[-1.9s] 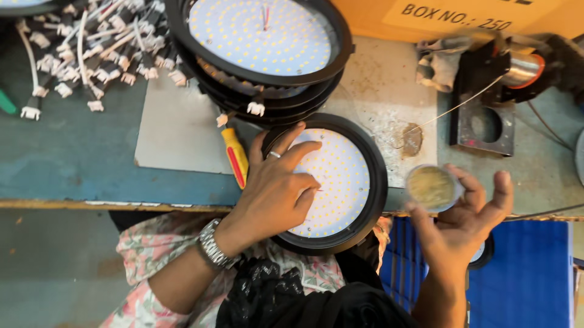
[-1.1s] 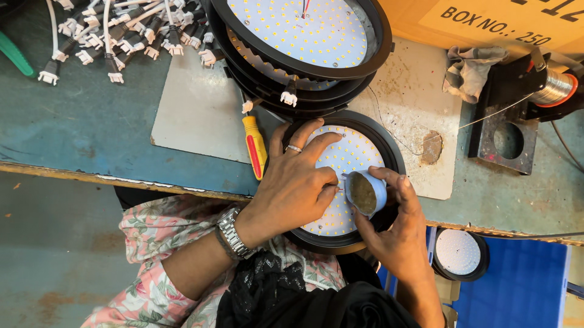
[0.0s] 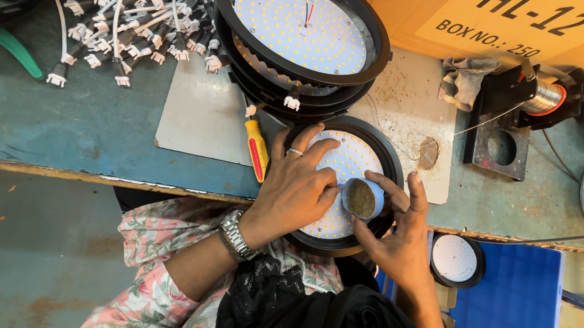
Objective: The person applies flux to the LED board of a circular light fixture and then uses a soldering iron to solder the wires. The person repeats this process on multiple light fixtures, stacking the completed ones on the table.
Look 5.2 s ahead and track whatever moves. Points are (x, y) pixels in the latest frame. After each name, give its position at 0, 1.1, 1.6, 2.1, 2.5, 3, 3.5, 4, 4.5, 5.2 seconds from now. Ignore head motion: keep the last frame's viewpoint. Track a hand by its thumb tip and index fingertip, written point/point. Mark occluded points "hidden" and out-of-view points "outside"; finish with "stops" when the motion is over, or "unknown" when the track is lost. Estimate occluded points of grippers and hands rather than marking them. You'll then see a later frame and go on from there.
small round flux cup: (362, 199) (465, 149) (488, 153) stops
blue soldering iron: hidden hidden hidden outside outside (534, 209) (513, 204) (511, 204) (509, 204) (514, 206)
left hand: (334, 192)/(327, 187) (357, 154)/(348, 155) (402, 145)/(393, 147) (416, 153)/(408, 151) (394, 165)/(385, 164) (374, 162)/(370, 165) (370, 166)/(363, 168) stops
right hand: (356, 219)/(417, 170) (451, 160)/(556, 130) (512, 143)/outside outside outside (548, 201)/(540, 208) (508, 194)/(499, 198) (512, 194)/(503, 198) (506, 194)/(498, 198) (529, 199)/(529, 200)

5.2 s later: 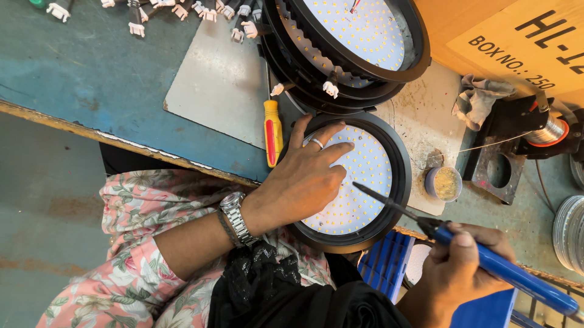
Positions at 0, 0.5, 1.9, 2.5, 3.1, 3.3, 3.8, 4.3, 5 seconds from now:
small round flux cup: (443, 184) (443, 184) (443, 184) (443, 184) (440, 182) (445, 185) (394, 201) (384, 200) (383, 200)
blue soldering iron: (453, 240) (486, 221) (464, 244) (468, 233) (501, 200) (497, 207) (458, 203) (438, 205) (427, 211)
round black LED light fixture: (343, 182) (346, 186) (360, 204) (372, 191) (366, 183) stops
left hand: (332, 181)/(327, 181) (305, 244)/(308, 209) (353, 214)/(348, 211) (367, 193)/(371, 192) (374, 199)/(365, 187) (353, 193)/(359, 190) (363, 192)/(357, 188) stops
right hand: (466, 236)/(466, 237) (491, 250)/(496, 224) (396, 231)/(457, 249) (400, 221)/(454, 241) (431, 199)/(497, 197) (435, 195)/(497, 196) (381, 219)/(446, 214) (375, 218)/(421, 215) (373, 215)/(413, 218)

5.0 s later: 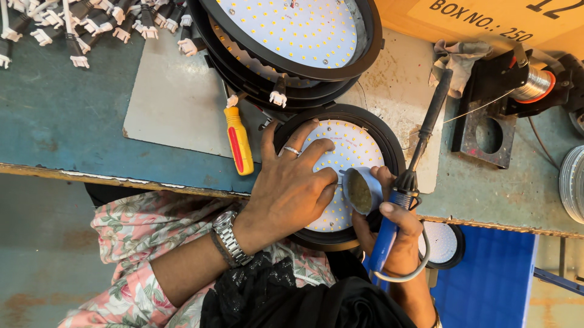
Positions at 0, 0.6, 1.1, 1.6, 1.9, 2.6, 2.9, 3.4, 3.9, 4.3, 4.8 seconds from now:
small round flux cup: (362, 190) (365, 195) (364, 195) (433, 192) (465, 185) (452, 182) stops
blue soldering iron: (402, 196) (414, 197) (414, 196) (510, 207) (527, 213) (514, 216) (477, 231) (442, 236) (439, 231) (447, 231) (442, 229)
right hand: (353, 207)/(386, 206) (356, 214)/(396, 211) (355, 217)/(396, 209) (413, 207)/(488, 220) (440, 201)/(510, 213) (461, 203)/(510, 216) (475, 251)/(489, 226) (428, 222)/(427, 216) (425, 219)/(425, 213) (433, 218)/(434, 213) (426, 217)/(425, 212)

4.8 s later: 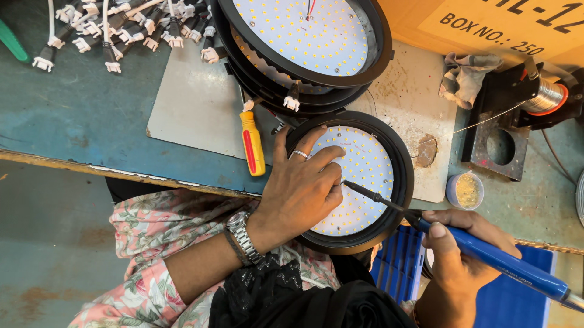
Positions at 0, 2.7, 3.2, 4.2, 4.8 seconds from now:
blue soldering iron: (452, 236) hidden (522, 260) (412, 224) (412, 223)
round black LED light fixture: (304, 24) (304, 24) (318, 53) (339, 197) (344, 195)
left hand: (336, 183)/(330, 180) outside (320, 135)/(308, 133) (327, 204)/(336, 188) (333, 205)/(343, 186)

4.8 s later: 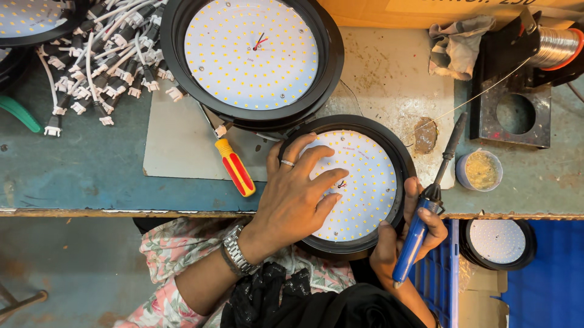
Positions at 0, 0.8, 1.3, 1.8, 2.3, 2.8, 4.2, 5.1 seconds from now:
small round flux cup: (479, 170) (479, 170) (479, 170) (477, 173) (386, 196) (371, 188) (367, 195) (407, 190)
blue soldering iron: (428, 202) (428, 202) (537, 195) (533, 185) (443, 178) (418, 168) (406, 170) (469, 171)
left hand: (337, 198)/(343, 177) (344, 199)/(345, 195) (336, 195)/(331, 193) stops
right hand: (387, 225)/(418, 214) (387, 225)/(420, 212) (452, 188)/(527, 185) (457, 179)/(531, 172) (377, 219)/(425, 193) (370, 210)/(398, 181) (365, 217)/(386, 187) (401, 216)/(454, 184)

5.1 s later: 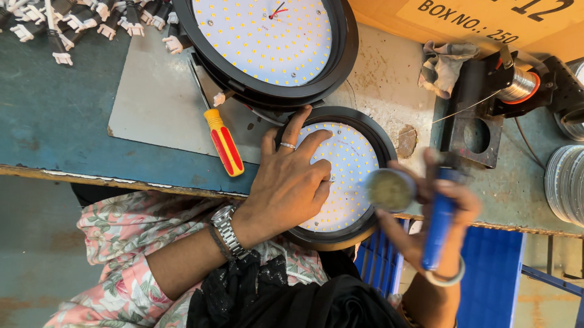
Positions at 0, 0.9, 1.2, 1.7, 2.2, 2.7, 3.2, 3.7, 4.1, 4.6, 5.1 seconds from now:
small round flux cup: (391, 190) (445, 177) stops
blue soldering iron: (447, 180) (479, 234) (446, 232) (440, 223) (447, 227) (439, 225) (442, 225) (470, 219) (416, 192) (437, 212) (428, 209)
round black LED light fixture: (330, 178) (330, 178) (330, 178) (330, 178) (330, 178) (330, 178) (330, 178) (330, 178) (332, 182) (345, 195) (345, 190)
left hand: (323, 184)/(317, 181) (325, 184)/(317, 182) (324, 184)/(316, 182) (325, 184)/(318, 181) (326, 185)/(317, 181) (325, 185)/(318, 181) (325, 185)/(317, 181) (326, 184)/(324, 175) (291, 235)/(287, 208) (346, 158)/(361, 132) (332, 195)/(341, 184)
right hand: (379, 214)/(436, 190) (488, 241)/(498, 227) (443, 223)/(440, 220) (430, 210)/(429, 208) (437, 214)/(436, 212) (427, 210)/(426, 208) (435, 212)/(435, 211) (467, 242)/(478, 221) (398, 219)/(415, 197) (401, 222)/(429, 213) (378, 214)/(423, 213)

